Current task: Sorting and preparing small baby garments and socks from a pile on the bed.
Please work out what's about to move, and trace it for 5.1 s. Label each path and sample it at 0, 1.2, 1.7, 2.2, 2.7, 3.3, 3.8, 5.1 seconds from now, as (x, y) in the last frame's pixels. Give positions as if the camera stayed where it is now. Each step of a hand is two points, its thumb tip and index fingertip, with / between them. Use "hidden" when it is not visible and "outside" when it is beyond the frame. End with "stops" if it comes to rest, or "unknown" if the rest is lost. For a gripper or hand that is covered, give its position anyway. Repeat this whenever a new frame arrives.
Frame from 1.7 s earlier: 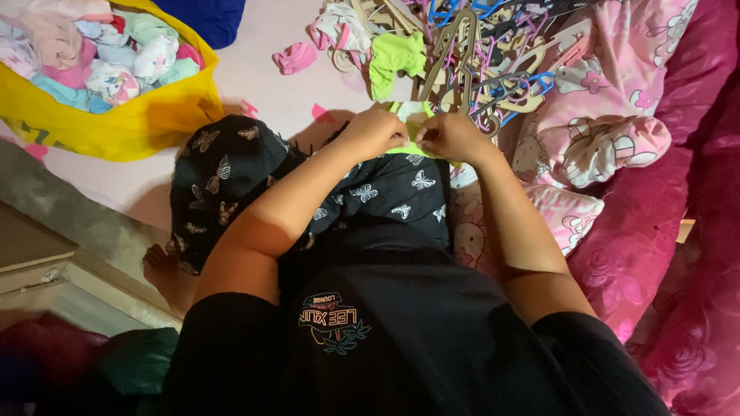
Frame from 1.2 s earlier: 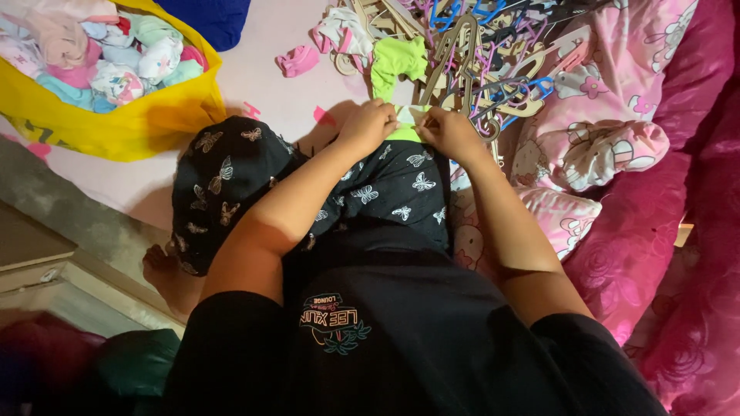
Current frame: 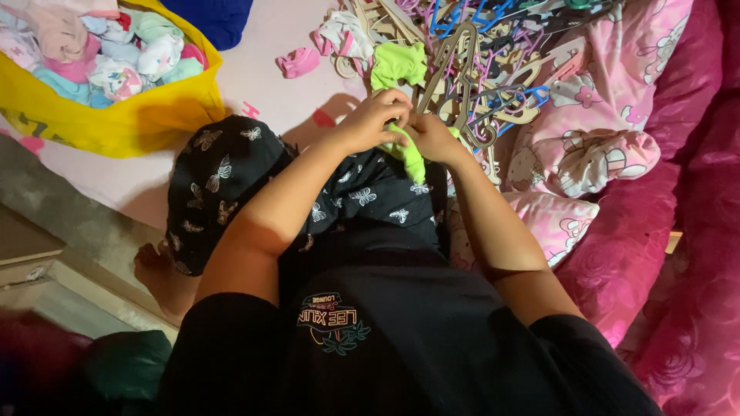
lime green baby underwear: (408, 153) (413, 99) (412, 89) (395, 87) (372, 89) (346, 71) (346, 81) (342, 86)
left hand: (410, 146)/(397, 126) (409, 123)/(411, 111) (398, 95)/(395, 74) (389, 88)/(392, 69) (370, 73)/(376, 69) (333, 56)/(342, 60) (341, 46)/(346, 54) (320, 58)/(329, 62)
right hand: (401, 129)/(401, 128) (421, 92)/(416, 89) (414, 85)/(418, 83) (397, 90)/(404, 78) (387, 71)/(381, 74) (356, 74)/(366, 71) (356, 75)/(345, 83) (349, 69)/(345, 72)

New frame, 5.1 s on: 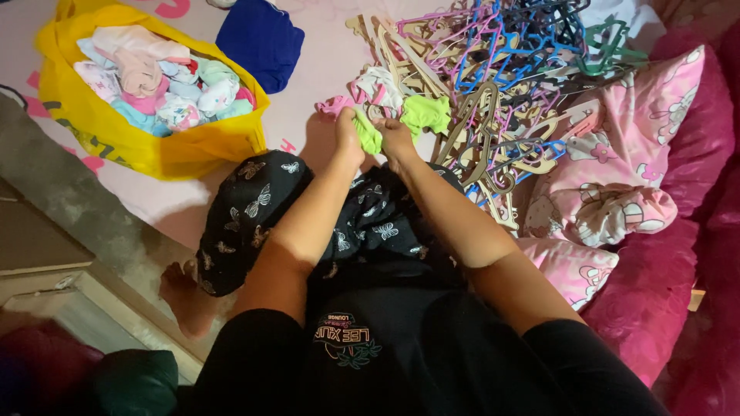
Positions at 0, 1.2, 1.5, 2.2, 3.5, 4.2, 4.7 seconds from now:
lime green baby underwear: (368, 132) (347, 128) (358, 118) hidden (366, 127) stops
lime green baby underwear: (425, 114) (425, 114) (425, 114) (411, 122) (472, 143) (504, 123) (493, 131)
left hand: (350, 108)/(357, 112) (337, 97)/(347, 103) (357, 104)/(343, 95) (364, 117)/(358, 103) (429, 113)/(424, 110) (460, 136)/(463, 123) (433, 129)/(442, 119)
right hand: (376, 118)/(371, 121) (357, 124)/(353, 110) (370, 116)/(364, 109) (414, 118)/(416, 120) (490, 133)/(487, 113) (512, 121)/(502, 97) (521, 134)/(512, 121)

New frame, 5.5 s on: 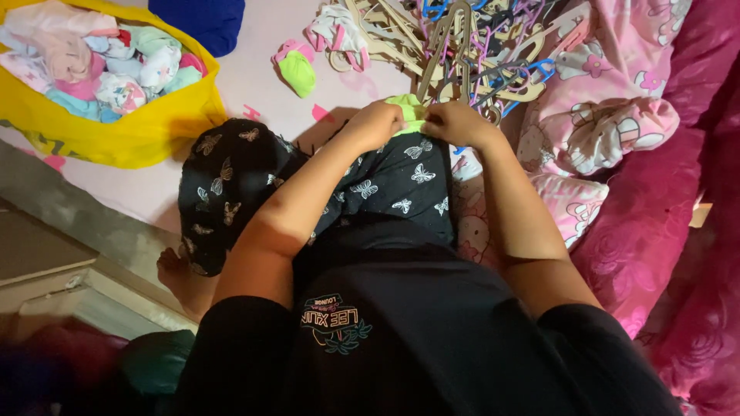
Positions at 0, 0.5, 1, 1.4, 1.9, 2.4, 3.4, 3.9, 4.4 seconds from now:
lime green baby underwear: (408, 114) (413, 122) (406, 114) (405, 113) (403, 114) (387, 132) (400, 118) (405, 103) (409, 94)
left hand: (406, 129)/(398, 127) (408, 133)/(401, 127) (406, 122)/(400, 118) (402, 133)/(393, 124) (400, 122)/(391, 114) (394, 106)/(398, 105) (401, 118)/(400, 101) (402, 117)/(399, 97) (401, 99)/(401, 74)
right hand: (425, 132)/(429, 123) (427, 135)/(434, 126) (415, 130)/(417, 115) (416, 134)/(419, 120) (411, 119)/(415, 110) (404, 123)/(403, 111) (415, 118)/(416, 110) (415, 98)/(414, 97) (410, 98)/(414, 87)

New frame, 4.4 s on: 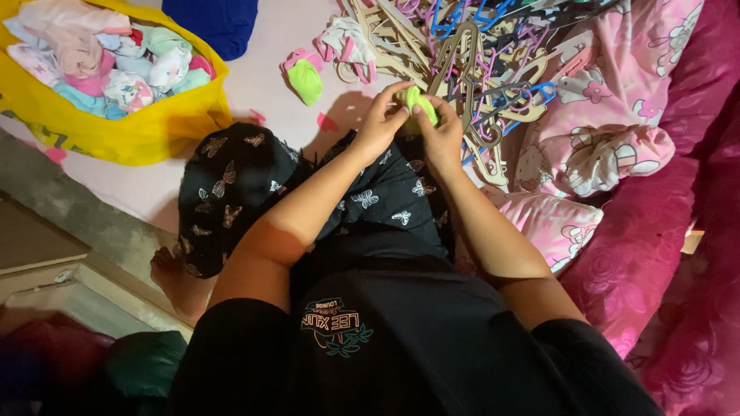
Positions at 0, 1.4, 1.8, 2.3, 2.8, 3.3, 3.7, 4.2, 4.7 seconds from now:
lime green baby underwear: (419, 104) (344, 87) (336, 83) (335, 66) (336, 74) (344, 67) (343, 73) (340, 64) (331, 84)
left hand: (410, 109)/(411, 85) (330, 65)/(329, 65) (342, 63)/(324, 56) (326, 57)/(326, 52) (318, 61)/(332, 61) (325, 59)/(332, 63) (323, 57)/(329, 60) (301, 50)/(310, 52) (311, 62)/(317, 60)
right hand: (418, 108)/(422, 98) (344, 97)/(348, 91) (349, 84)/(341, 86) (349, 79)/(350, 64) (352, 71)/(355, 70) (358, 50)/(351, 55) (357, 50)/(353, 65) (349, 67)/(359, 68) (364, 74)/(362, 64)

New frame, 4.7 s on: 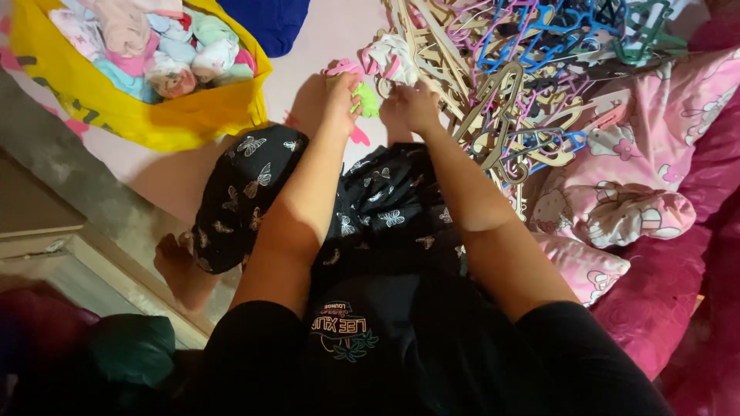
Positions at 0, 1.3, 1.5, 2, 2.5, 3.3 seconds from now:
white baby underwear with pink trim: (391, 59) (444, 86) (455, 90) (457, 116) (445, 158) (437, 152)
left hand: (352, 75)/(357, 74) (414, 45)/(430, 62) (434, 56)/(452, 62) (451, 73)/(441, 72) (395, 163)/(398, 157) (421, 184)/(428, 169)
right hand: (400, 95)/(400, 85) (481, 71)/(475, 78) (490, 65)/(487, 72) (522, 67)/(517, 91) (500, 167)/(503, 171) (445, 187)/(447, 171)

